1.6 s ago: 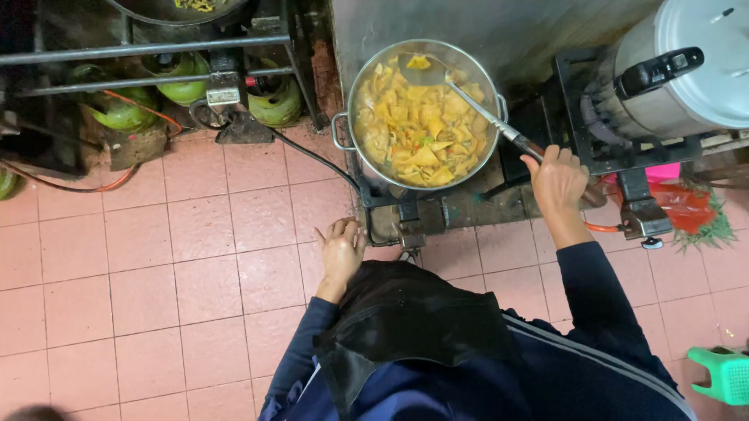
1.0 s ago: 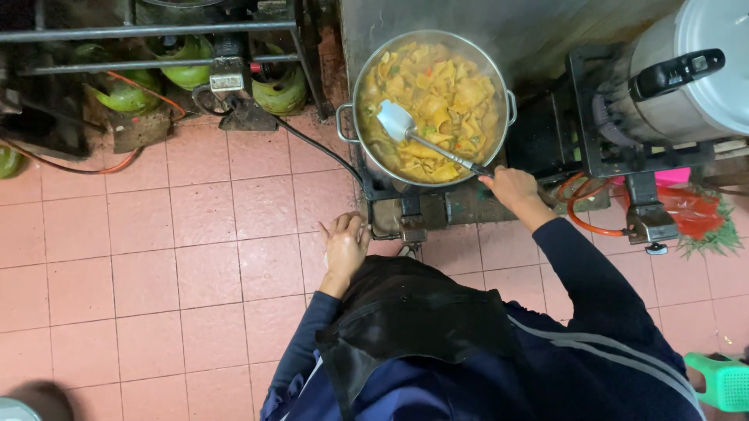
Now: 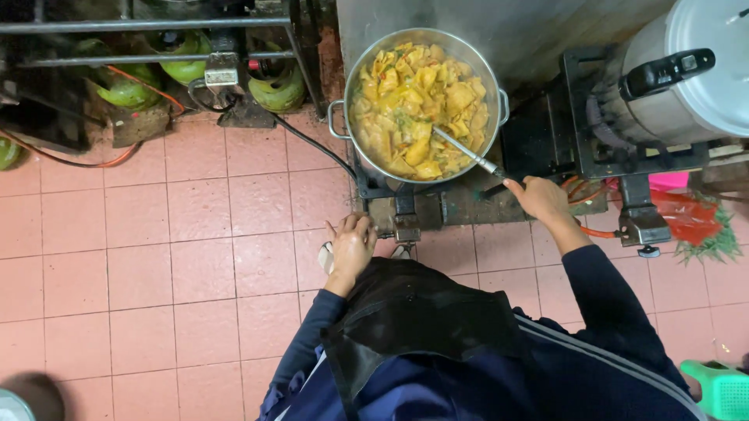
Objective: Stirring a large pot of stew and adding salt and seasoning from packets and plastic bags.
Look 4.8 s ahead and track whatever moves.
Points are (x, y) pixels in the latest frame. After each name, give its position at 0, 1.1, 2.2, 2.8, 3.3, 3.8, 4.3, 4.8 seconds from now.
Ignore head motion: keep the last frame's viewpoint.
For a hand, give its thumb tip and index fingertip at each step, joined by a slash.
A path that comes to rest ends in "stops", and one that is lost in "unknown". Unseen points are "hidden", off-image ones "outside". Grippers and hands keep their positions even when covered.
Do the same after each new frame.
long steel spatula with brown wooden handle: (475, 158) (521, 129) (482, 106) hidden hidden hidden hidden hidden
left hand: (373, 230)/(370, 224) (381, 230)/(378, 221) (364, 251)/(356, 242) (243, 335)/(239, 335) outside (125, 367)/(132, 372) (81, 376)/(101, 382) outside
right hand: (507, 182)/(527, 194) (560, 171)/(582, 169) (488, 159)/(504, 134) (318, 262)/(313, 257) (266, 244)/(271, 240) (166, 203)/(168, 201) (72, 210)/(93, 202) outside

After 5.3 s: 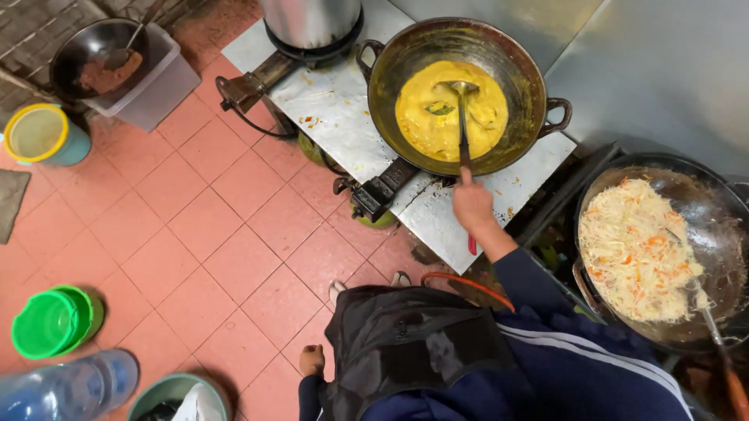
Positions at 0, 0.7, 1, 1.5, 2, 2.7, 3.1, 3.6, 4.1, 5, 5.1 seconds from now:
sauce-stained wok spatula with dark wooden handle: (463, 134) (517, 120) (490, 135) (512, 127) (543, 137) (500, 115) (488, 95) (580, 82) (564, 51) (496, 126) (502, 123)
left hand: (320, 336)/(315, 341) (314, 202)/(309, 203) (328, 203)/(323, 203) (391, 232)/(390, 233) (389, 232)/(387, 233) (388, 230)/(385, 231) (385, 223)/(381, 224) (381, 224)/(378, 226) (377, 227)/(371, 229) (388, 236)/(388, 238) (388, 233)/(387, 235)
right hand: (459, 191)/(461, 187) (544, 174)/(555, 178) (506, 192)/(503, 198) (521, 201)/(535, 192) (547, 205)/(563, 190) (510, 190)/(522, 175) (512, 190)/(521, 167) (612, 135)/(616, 131) (600, 99)/(592, 88) (506, 197)/(512, 183) (511, 197)/(517, 182)

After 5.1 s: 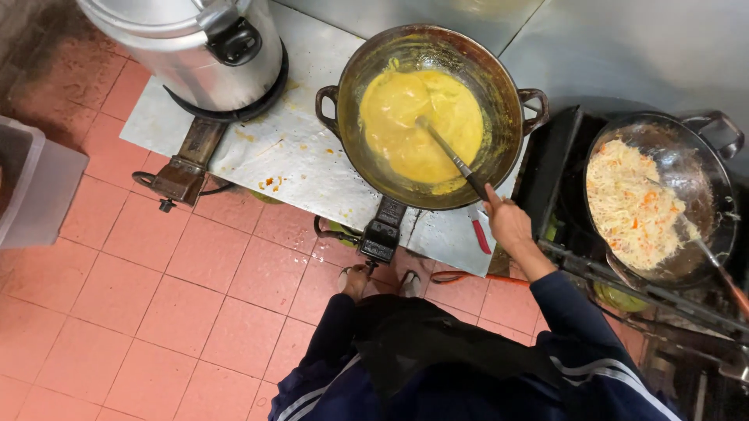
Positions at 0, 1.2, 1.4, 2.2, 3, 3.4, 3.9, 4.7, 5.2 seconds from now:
sauce-stained wok spatula with dark wooden handle: (459, 164) (439, 170) (457, 147) (482, 144) (552, 233) (552, 233) hidden hidden hidden
left hand: (372, 260)/(371, 259) (369, 260)/(371, 261) (366, 260)/(369, 261) (374, 261)/(366, 259) (389, 264)/(378, 259) (550, 179)/(556, 152) (721, 232)/(723, 199) (644, 413)/(644, 396) outside
right hand: (485, 204)/(487, 184) (474, 218)/(478, 202) (491, 208)/(496, 191) (505, 212)/(504, 187) (490, 385)/(505, 372) (505, 408)/(521, 401) outside outside outside

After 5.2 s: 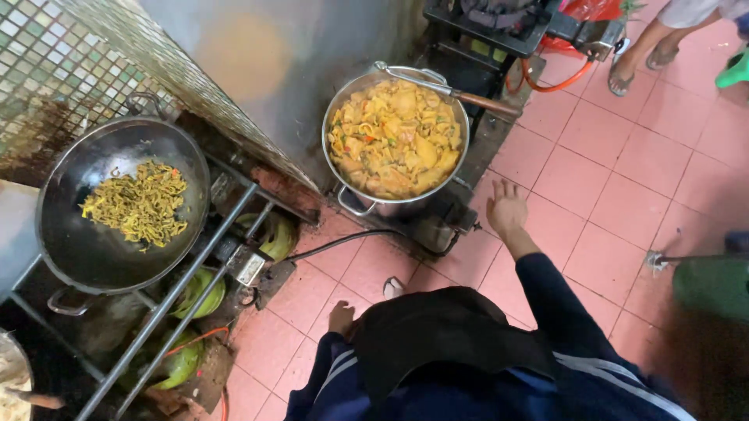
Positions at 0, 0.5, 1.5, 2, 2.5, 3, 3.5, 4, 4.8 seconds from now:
long steel spatula with brown wooden handle: (442, 89) (410, 70) (404, 105) (399, 100) (415, 100) (405, 53) (345, 46) (374, 39) (419, 97)
left hand: (354, 303)/(347, 299) (384, 285)/(377, 293) (428, 300)/(421, 306) (449, 275)/(443, 281) (451, 268)/(443, 275) (448, 268)/(441, 274) (450, 274)/(444, 280) (443, 271)/(437, 277) (452, 283)/(447, 287)
right hand: (490, 199)/(494, 178) (462, 102)/(454, 70) (444, 97)/(450, 83) (426, 90)/(430, 79) (441, 93)/(440, 82) (448, 42)/(450, 29) (367, 19)/(349, 26) (399, 23)/(384, 19) (443, 89)/(447, 84)

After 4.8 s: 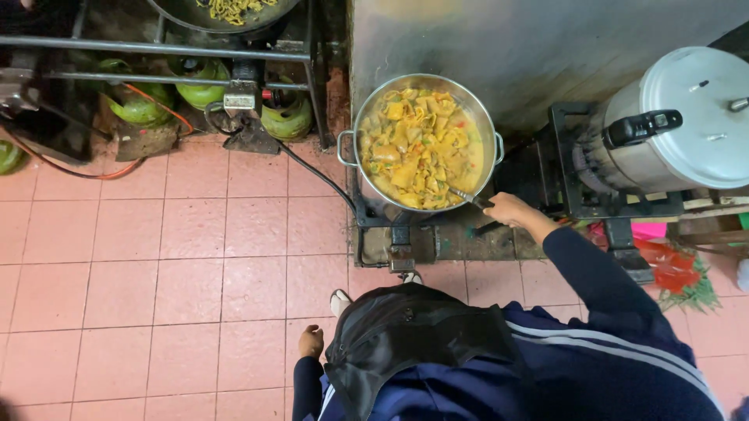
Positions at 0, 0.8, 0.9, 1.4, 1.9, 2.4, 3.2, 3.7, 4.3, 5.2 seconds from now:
long steel spatula with brown wooden handle: (466, 196) (467, 210) (468, 207) (466, 187) (455, 209) (468, 165) (438, 184) (454, 186) (477, 142) (477, 187)
right hand: (486, 214)/(493, 214) (486, 237)/(482, 232) (488, 235)/(485, 228) (500, 223)/(505, 199) (487, 229)/(506, 229) (487, 175)/(507, 167) (452, 191)/(467, 205) (476, 200)/(487, 218) (511, 176)/(526, 166) (494, 200)/(499, 206)

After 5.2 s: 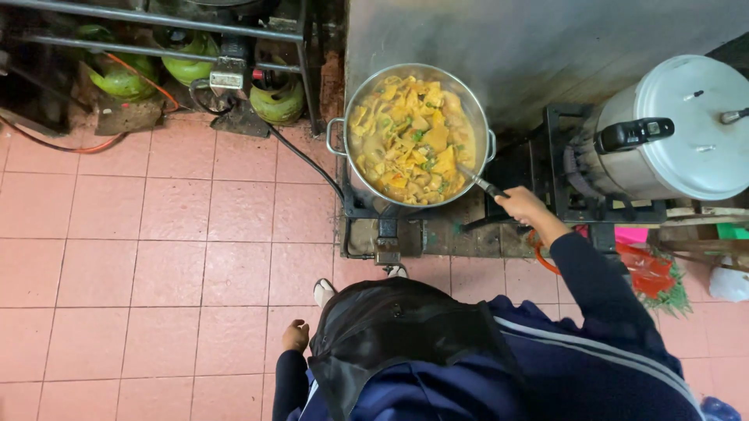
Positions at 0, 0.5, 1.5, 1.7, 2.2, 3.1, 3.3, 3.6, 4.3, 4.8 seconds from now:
long steel spatula with brown wooden handle: (480, 182) (471, 186) (428, 193) (415, 192) (405, 188) (457, 151) (462, 119) (423, 89) (442, 144) (496, 186)
left hand: (310, 318)/(303, 316) (315, 282)/(310, 276) outside outside/(314, 410) outside/(278, 360) (238, 260)/(256, 232) (262, 290)/(270, 283) (272, 315)/(278, 316) (286, 287)/(287, 289) (297, 272)/(293, 273)
right hand: (496, 196)/(499, 203) (495, 214)/(503, 205) (458, 223)/(457, 204) (444, 216)/(442, 198) (426, 204)/(421, 195) (494, 191)/(492, 176) (498, 146)/(491, 132) (444, 88)/(443, 84) (492, 152)/(472, 143) (547, 218)/(548, 202)

